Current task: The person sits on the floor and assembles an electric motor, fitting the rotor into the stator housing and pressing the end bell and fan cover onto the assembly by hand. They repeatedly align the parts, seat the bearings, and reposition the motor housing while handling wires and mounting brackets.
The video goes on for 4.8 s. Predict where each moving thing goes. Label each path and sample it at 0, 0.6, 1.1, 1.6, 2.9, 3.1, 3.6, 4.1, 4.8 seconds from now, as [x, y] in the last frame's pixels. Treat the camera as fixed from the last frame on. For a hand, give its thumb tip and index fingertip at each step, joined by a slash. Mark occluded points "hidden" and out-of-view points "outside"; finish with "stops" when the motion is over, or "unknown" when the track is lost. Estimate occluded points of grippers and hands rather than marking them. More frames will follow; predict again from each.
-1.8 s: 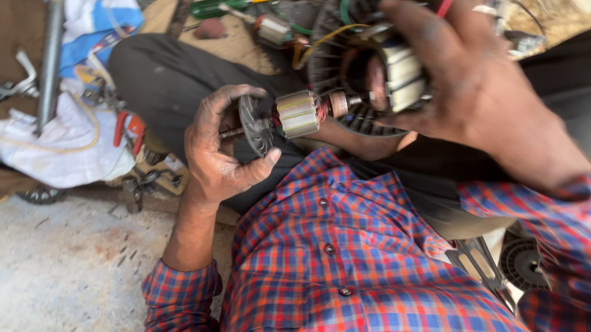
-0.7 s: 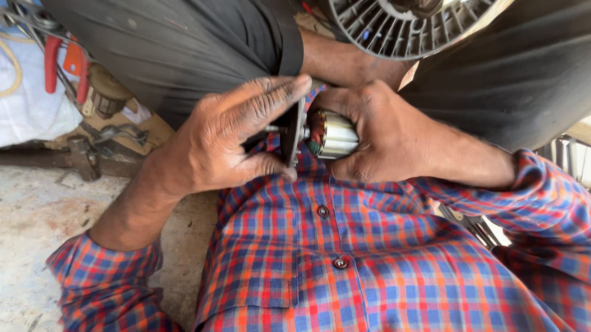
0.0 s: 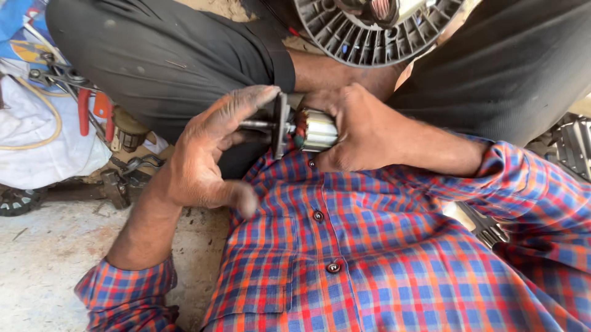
motor rotor with black fan disc: [309, 130] [295, 138] [301, 146] [275, 132] [281, 159] [283, 159] [291, 142] [232, 89] [274, 115]
left hand: [257, 220]/[268, 94] [269, 184]/[268, 98] [283, 190]/[283, 113] [212, 115]/[207, 37] [266, 153]/[285, 132] [269, 160]/[286, 134] [272, 185]/[287, 111] [229, 126]/[217, 70] [271, 165]/[250, 94]
right hand: [317, 162]/[305, 132] [309, 167]/[291, 139] [316, 178]/[298, 163] [282, 156]/[277, 116] [275, 200]/[268, 171] [275, 201]/[267, 171] [296, 187]/[285, 141] [410, 69]/outside [330, 125]/[325, 70]

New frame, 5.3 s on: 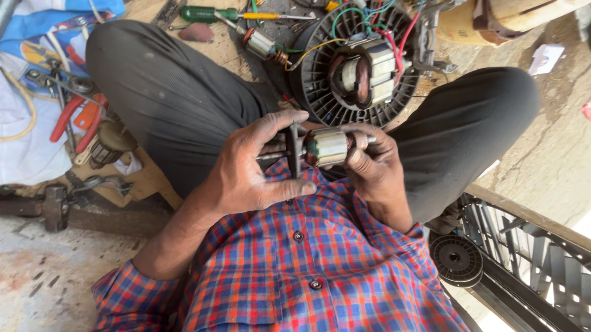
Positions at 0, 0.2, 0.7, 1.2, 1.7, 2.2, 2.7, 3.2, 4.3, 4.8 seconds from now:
motor rotor with black fan disc: [320, 148] [315, 147] [317, 93] [339, 84] [329, 91] [319, 94] [334, 79] [336, 69] [322, 69] [317, 87]
stator with copper coils and coloured wires: [369, 74] [369, 74] [372, 74] [374, 81] [368, 89] [353, 93] [369, 82] [347, 77] [286, 75] [282, 88]
metal motor end bracket: hidden hidden hidden hidden hidden hidden hidden hidden [392, 78] [365, 74]
left hand: [313, 195]/[303, 115] [303, 176]/[302, 120] [311, 119]/[296, 74] [333, 112]/[324, 63] [334, 121]/[330, 59] [336, 140]/[333, 54] [319, 116]/[325, 55] [337, 107]/[336, 34] [278, 101]/[273, 41] [274, 123]/[269, 53]
right hand: [354, 155]/[344, 131] [349, 164]/[351, 131] [378, 123]/[416, 37] [373, 107]/[370, 36] [371, 127]/[374, 35] [352, 133]/[356, 47] [362, 112]/[366, 70] [419, 38]/[368, 40] [441, 53]/[450, 39] [374, 86]/[389, 61]

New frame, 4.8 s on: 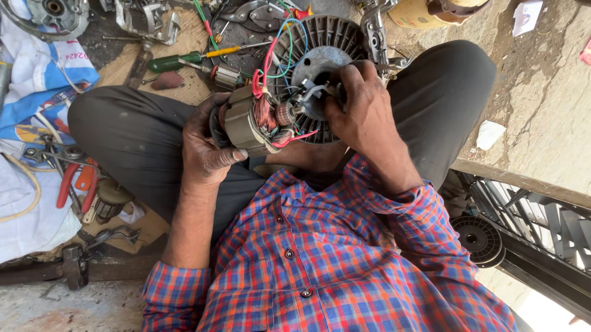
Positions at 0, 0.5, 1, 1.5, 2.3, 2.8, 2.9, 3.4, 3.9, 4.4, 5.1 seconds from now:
motor rotor with black fan disc: [277, 115] [288, 136] [256, 146] [261, 145] [261, 150] [300, 188] [295, 181] [296, 173] [298, 139] [308, 149] [319, 185]
stator with copper coils and coloured wires: [248, 122] [253, 135] [276, 146] [296, 135] [295, 142] [316, 163] [317, 157] [309, 130] [298, 142] [297, 138] [318, 149]
metal motor end bracket: [319, 94] [412, 90] [343, 137] [346, 131] [336, 133] hidden hidden hidden hidden hidden hidden
left hand: [244, 157]/[228, 94] [249, 175]/[230, 108] [267, 188]/[251, 124] [288, 183]/[264, 120] [287, 187]/[264, 131] [292, 177]/[328, 117] [302, 197]/[317, 117] [308, 207]/[296, 119] [303, 200]/[275, 114] [296, 195]/[288, 110] [297, 206]/[308, 121]
right hand: [333, 100]/[340, 76] [413, 90]/[429, 77] [337, 145]/[358, 121] [362, 136]/[364, 115] [344, 141]/[356, 123] [316, 144]/[308, 117] [321, 141]/[309, 119] [309, 140]/[295, 125] [322, 189]/[302, 132] [306, 198]/[301, 113] [353, 175]/[298, 139]

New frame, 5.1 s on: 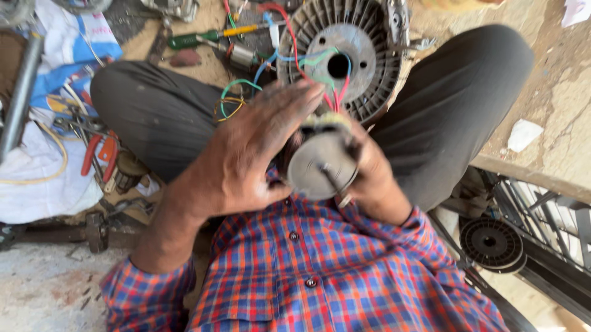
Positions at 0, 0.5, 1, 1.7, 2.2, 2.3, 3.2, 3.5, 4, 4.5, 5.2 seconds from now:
motor rotor with black fan disc: [322, 166] [311, 205] [307, 162] [241, 142] [286, 118] [295, 105] [301, 108] [298, 108] [301, 105] [297, 109] [288, 117]
stator with copper coils and coloured wires: [323, 129] [313, 167] [306, 135] [266, 117] [310, 93] [319, 86] [326, 86] [327, 86] [327, 83] [323, 87] [317, 86]
metal motor end bracket: hidden [310, 135] [308, 118] [286, 97] [340, 84] [350, 77] [361, 77] [360, 78] [359, 73] [354, 75] [337, 74]
left hand: [299, 186]/[311, 96] [301, 192]/[301, 155] [298, 206]/[288, 113] [248, 176]/[217, 106] [283, 141]/[269, 86] [305, 152]/[271, 81] [310, 148]/[281, 79] [317, 144]/[271, 85] [317, 146]/[280, 80] [314, 142]/[272, 84] [290, 147]/[263, 96]
right hand: [356, 157]/[307, 120] [347, 230]/[310, 131] [324, 160]/[292, 122] [265, 163]/[300, 86] [310, 132]/[344, 65] [315, 124]/[357, 54] [323, 126]/[366, 54] [328, 126]/[367, 54] [323, 126]/[368, 50] [322, 124]/[359, 55] [308, 127]/[350, 57]

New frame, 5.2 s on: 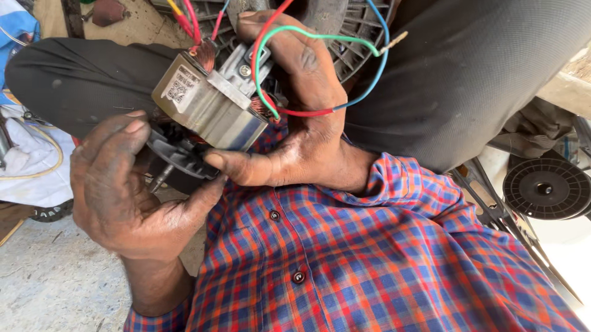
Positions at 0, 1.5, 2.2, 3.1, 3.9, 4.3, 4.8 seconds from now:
motor rotor with black fan disc: [182, 155] [136, 150] [144, 146] [161, 135] [155, 140] [246, 133] [244, 113]
stator with copper coils and coloured wires: [209, 103] [165, 124] [170, 123] [188, 112] [181, 117] [250, 76] [255, 62]
metal motor end bracket: [244, 69] [203, 84] [211, 85] [224, 75] [222, 75] [256, 54] [248, 43]
left hand: [221, 166]/[139, 130] [181, 194]/[106, 94] [192, 178]/[108, 94] [206, 175]/[110, 81] [208, 175]/[103, 88] [264, 152]/[195, 86] [273, 136]/[220, 93]
right hand: [215, 164]/[260, 33] [251, 105]/[218, 55] [258, 106]/[225, 59] [268, 106]/[239, 46] [260, 115]/[238, 49] [243, 109]/[273, 2] [255, 88]/outside

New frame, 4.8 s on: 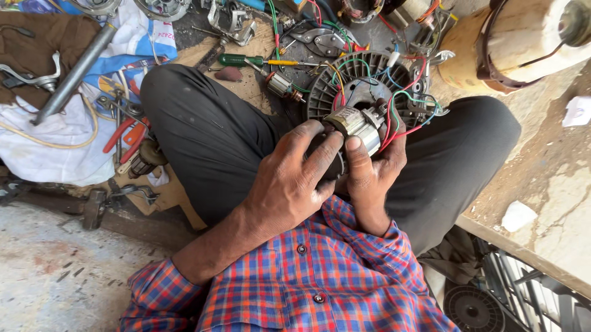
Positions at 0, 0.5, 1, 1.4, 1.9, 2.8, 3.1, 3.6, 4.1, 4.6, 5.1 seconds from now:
motor rotor with black fan disc: [331, 155] [335, 144] [221, 107] [258, 120] [245, 142] [268, 127] [278, 129] [264, 162] [270, 174] [282, 148] [434, 155]
stator with copper coils and coloured wires: [355, 130] [369, 114] [343, 109] [346, 102] [276, 99] [318, 102] [318, 102] [318, 102] [318, 102] [314, 71] [311, 50]
metal motor end bracket: [375, 116] hidden hidden hidden [328, 96] [355, 142] [368, 141] [373, 127] [376, 115] [380, 104] [380, 104]
left hand: [334, 179]/[339, 134] [327, 177]/[322, 130] [197, 140]/[209, 97] [248, 154]/[228, 99] [258, 166]/[255, 108] [255, 138]/[259, 91] [265, 140]/[271, 98] [263, 187]/[274, 133] [280, 193]/[283, 153] [320, 60]/[319, 54] [337, 55]/[325, 34]
right hand: [354, 140]/[384, 104] [382, 112]/[398, 97] [341, 101]/[377, 80] [343, 104]/[378, 78] [277, 171]/[262, 111] [336, 142]/[341, 129] [341, 144]/[357, 133] [283, 203]/[294, 157] [264, 204]/[269, 161] [274, 167]/[280, 150] [385, 167]/[399, 157]

